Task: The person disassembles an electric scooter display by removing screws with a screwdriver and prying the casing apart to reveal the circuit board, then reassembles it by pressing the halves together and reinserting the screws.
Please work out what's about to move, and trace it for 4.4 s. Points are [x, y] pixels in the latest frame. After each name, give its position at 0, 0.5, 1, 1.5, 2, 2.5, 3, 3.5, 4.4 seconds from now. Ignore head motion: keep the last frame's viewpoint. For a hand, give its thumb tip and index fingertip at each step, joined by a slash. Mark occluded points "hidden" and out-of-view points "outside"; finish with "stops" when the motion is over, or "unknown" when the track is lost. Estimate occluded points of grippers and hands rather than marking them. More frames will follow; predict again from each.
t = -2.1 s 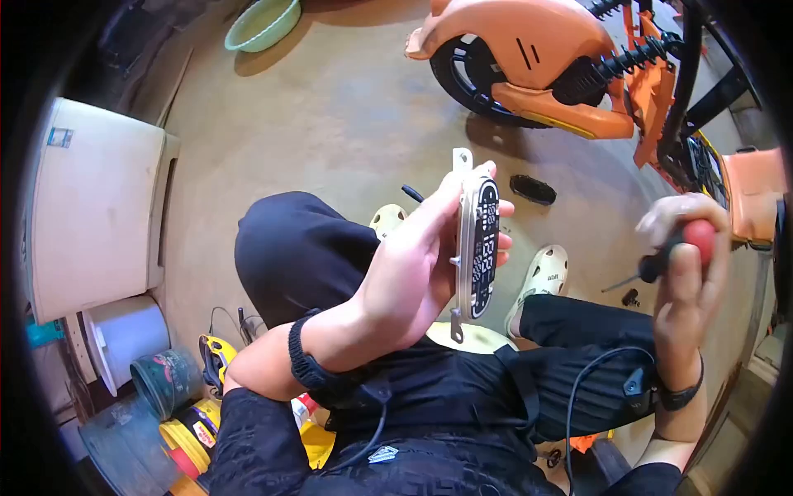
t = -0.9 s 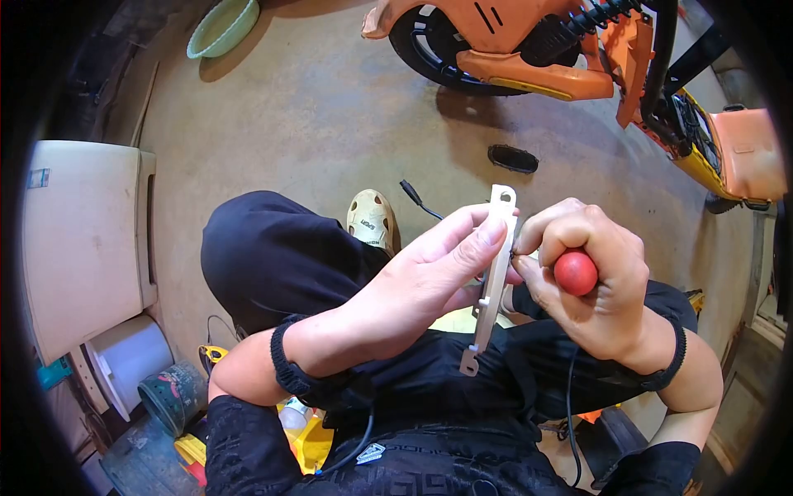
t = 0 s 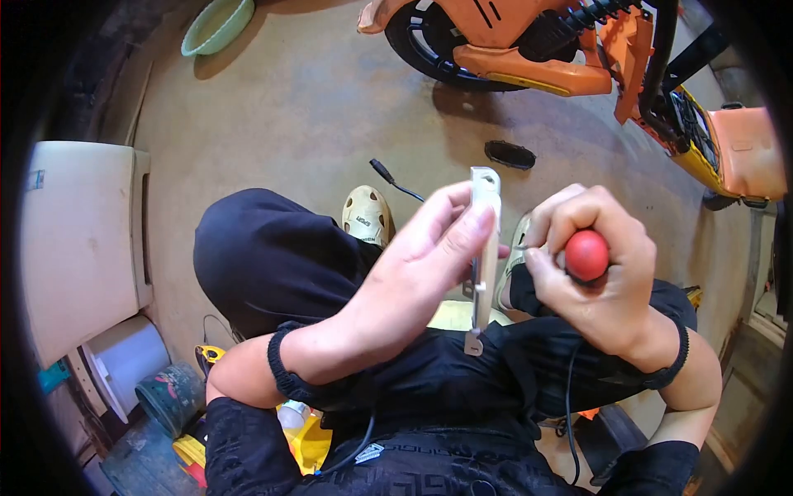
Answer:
oval scooter display with white casing: [484, 258] [391, 216] [362, 203] [366, 213] [357, 214] [358, 210] [373, 209] [398, 208] [409, 198]
red and black screwdriver: [585, 255] [511, 152] [489, 192] [494, 186] [488, 161] [565, 393] [666, 310] [692, 240] [654, 199]
small dark screw: hidden hidden hidden hidden hidden [373, 148] [387, 150] [426, 163] [430, 151]
small dark screw: hidden hidden hidden hidden hidden [367, 276] [378, 276] [397, 280] hidden
left hand: [484, 216]/[498, 197] [309, 142]/[404, 132] [285, 147]/[375, 132] [290, 148]/[381, 134] [278, 150]/[363, 128] [274, 150]/[369, 109] [276, 147]/[381, 108] [305, 139]/[424, 111] [340, 140]/[414, 109]
right hand: [537, 250]/[554, 240] [520, 163]/[516, 151] [491, 201]/[489, 190] [493, 193]/[490, 183] [473, 179]/[476, 156] outside outside/[632, 436] unknown

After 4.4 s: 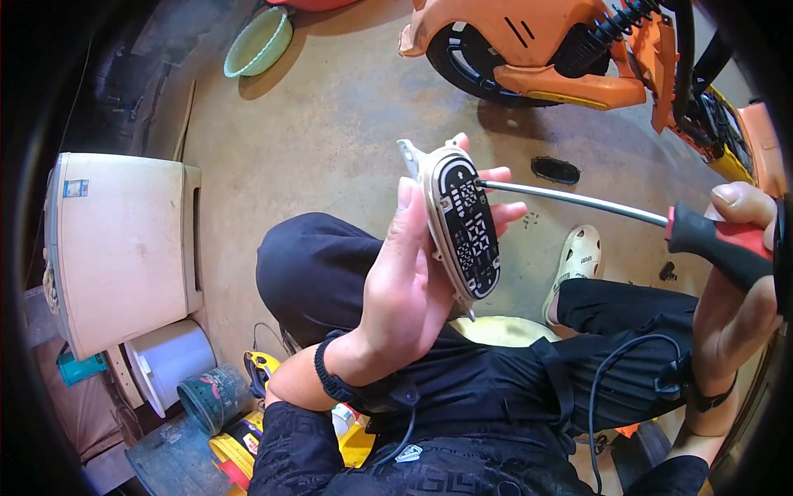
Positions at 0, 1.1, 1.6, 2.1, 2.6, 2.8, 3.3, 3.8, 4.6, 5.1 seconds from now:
red and black screwdriver: [672, 224] [636, 220] [634, 213] [627, 209] [622, 206] [620, 210] [617, 210] [620, 204] stops
left hand: [400, 177]/[462, 143] [392, 173]/[447, 146] [397, 174]/[454, 152] stops

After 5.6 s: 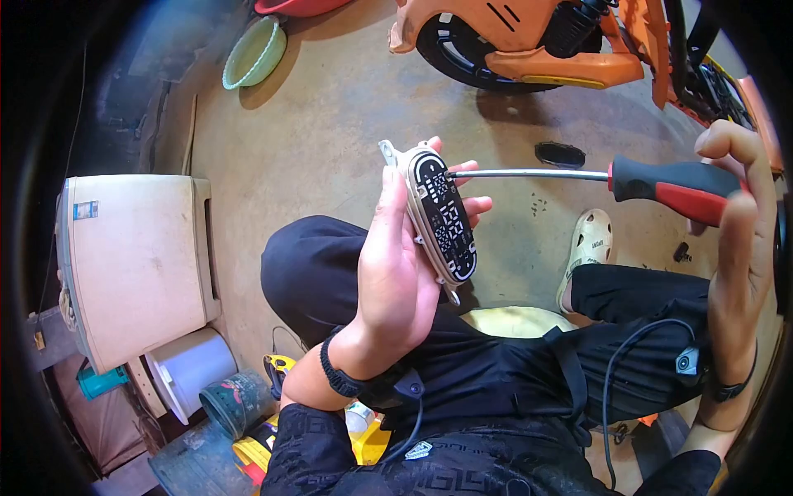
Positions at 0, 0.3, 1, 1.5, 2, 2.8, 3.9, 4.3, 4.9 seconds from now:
oval scooter display with white casing: [441, 218] [443, 219] [446, 221] [444, 220] [446, 222] [448, 225] [466, 247] [467, 247] [394, 214]
red and black screwdriver: [613, 177] [615, 177] [623, 179] [621, 180] [624, 180] [646, 180] [634, 259] [588, 256] [540, 168]
small dark screw: [450, 175] [452, 175] [456, 177] [455, 176] [458, 177] [460, 171] [528, 246] [529, 252] hidden
left hand: [382, 169]/[437, 147] [381, 170]/[437, 146] [385, 170]/[442, 148] [384, 168]/[441, 147] [385, 170]/[442, 148] [406, 174]/[438, 150] [518, 243]/[492, 167] [520, 249]/[499, 178] [399, 190]/[393, 154]
right hand: [715, 202]/[706, 143] [709, 224]/[713, 130] [747, 216]/[720, 135] [755, 225]/[738, 142] [749, 225]/[738, 117] unknown

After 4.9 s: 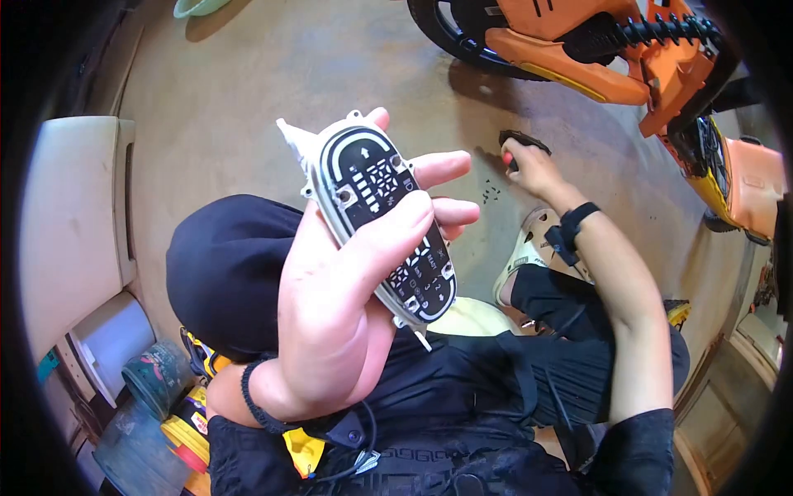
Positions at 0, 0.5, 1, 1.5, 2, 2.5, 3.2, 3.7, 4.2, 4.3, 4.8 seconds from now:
oval scooter display with white casing: [384, 224] [372, 205] [429, 237] [434, 249] [428, 248] [426, 244] [414, 232] [385, 231] [401, 232] stops
red and black screwdriver: [508, 159] [497, 169] [666, 154] [715, 314] [687, 311] [681, 309] [663, 333] [656, 315] [639, 329] [643, 342] [644, 340]
small dark screw: hidden hidden [437, 318] [442, 330] [432, 325] [441, 288] [433, 295] [422, 283] [418, 292] [417, 303] [417, 306]
left hand: [417, 200]/[386, 124] [406, 189]/[373, 122] [309, 144]/[427, 100] [292, 144]/[467, 130] [289, 139]/[468, 147] [285, 138]/[468, 148] [296, 145]/[420, 105] [249, 170]/[358, 82] [291, 153]/[397, 105] [299, 148]/[415, 116] [304, 146]/[420, 124]
right hand: [512, 172]/[508, 154] [494, 178]/[495, 161] [716, 91]/[686, 74] unknown

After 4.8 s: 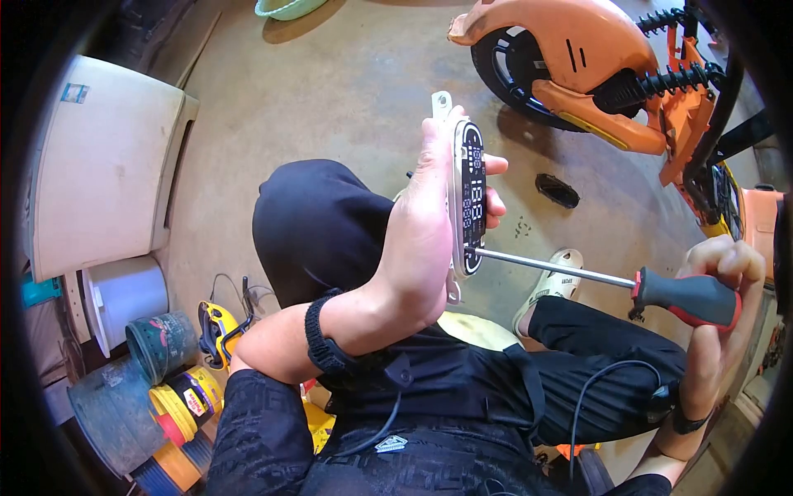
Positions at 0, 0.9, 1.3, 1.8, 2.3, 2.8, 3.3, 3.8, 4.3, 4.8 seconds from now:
left hand: [422, 121]/[485, 132] [423, 121]/[498, 155] [423, 119]/[500, 157] [425, 119]/[499, 155] [424, 121]/[501, 158] [425, 120]/[501, 157] [427, 121]/[503, 156] [427, 121]/[501, 155] [429, 123]/[504, 157] [431, 124]/[507, 162]
right hand: [700, 339]/[724, 260] [722, 326]/[719, 252] [727, 332]/[730, 267] [720, 339]/[725, 267] [708, 349]/[725, 268] [704, 351]/[724, 277] [717, 324]/[720, 265] [710, 335]/[729, 259] [724, 347]/[736, 245] [725, 352]/[735, 252]

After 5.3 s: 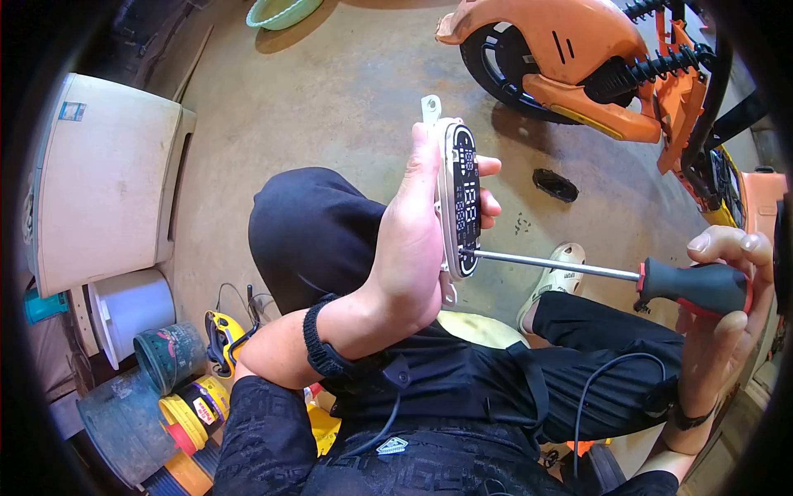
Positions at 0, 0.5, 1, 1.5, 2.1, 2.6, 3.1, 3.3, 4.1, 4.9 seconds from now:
oval scooter display with white casing: [461, 198] [466, 203] [492, 216] [489, 214] [529, 243] [471, 210] [437, 188] [434, 188] [455, 208] [470, 207]
red and black screwdriver: [643, 278] [705, 270] [726, 234] [729, 238] [643, 302] [586, 183] [529, 215] [531, 216] [728, 280] [686, 279]
small dark screw: [465, 252] [522, 239] [554, 205] [548, 211] [574, 279] hidden hidden hidden hidden hidden
left hand: [408, 127]/[483, 153] [410, 129]/[478, 133] [538, 210]/[510, 135] [546, 222]/[515, 138] [573, 285]/[569, 196] [498, 179]/[490, 144] [454, 164]/[447, 131] [450, 164]/[445, 132] [407, 130]/[473, 130] [427, 136]/[491, 128]
right hand: [737, 331]/[737, 220] [775, 300]/[768, 235] unknown

